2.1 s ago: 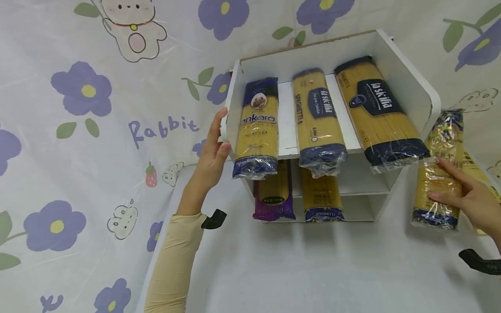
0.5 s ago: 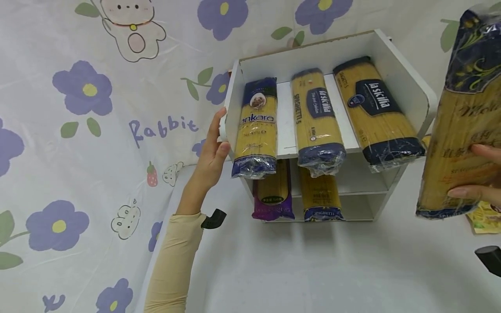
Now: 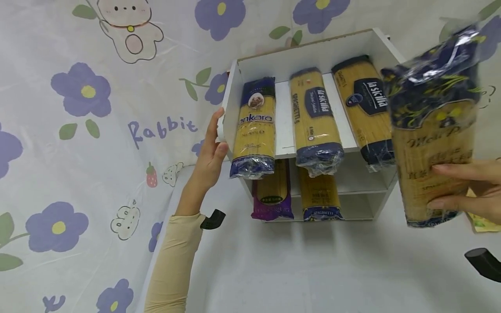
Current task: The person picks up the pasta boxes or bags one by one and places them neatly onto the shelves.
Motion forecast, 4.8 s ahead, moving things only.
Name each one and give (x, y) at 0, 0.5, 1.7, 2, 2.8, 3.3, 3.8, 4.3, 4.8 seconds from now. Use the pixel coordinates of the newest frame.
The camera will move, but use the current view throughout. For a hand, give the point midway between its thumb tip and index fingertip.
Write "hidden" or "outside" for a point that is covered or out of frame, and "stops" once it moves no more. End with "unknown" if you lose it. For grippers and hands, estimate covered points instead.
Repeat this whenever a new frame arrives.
clear spaghetti bag with dark blue patterned ends: hidden (361, 178) (361, 198) (365, 193) (367, 188) (368, 188) (368, 189) (365, 182) (366, 180)

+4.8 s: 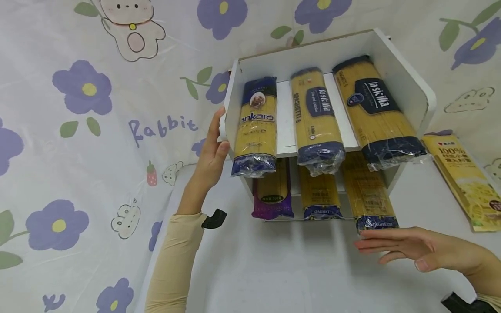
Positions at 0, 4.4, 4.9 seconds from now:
yellow pasta bag labeled 100%: (466, 180) hidden (315, 215)

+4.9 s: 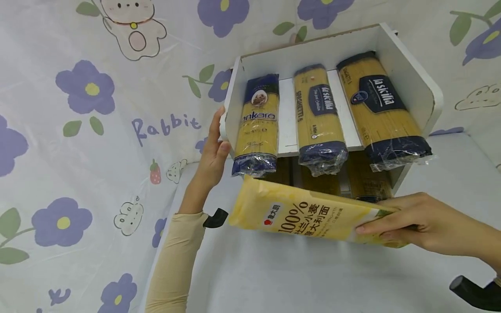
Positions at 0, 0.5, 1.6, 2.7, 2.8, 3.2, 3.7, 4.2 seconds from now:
yellow pasta bag labeled 100%: (317, 216) (304, 255) (334, 244) (358, 229) (358, 229) (358, 229) (360, 225) hidden
right hand: (365, 228) (344, 250) (350, 243) (353, 221) (352, 222) (355, 231) (356, 232) unknown

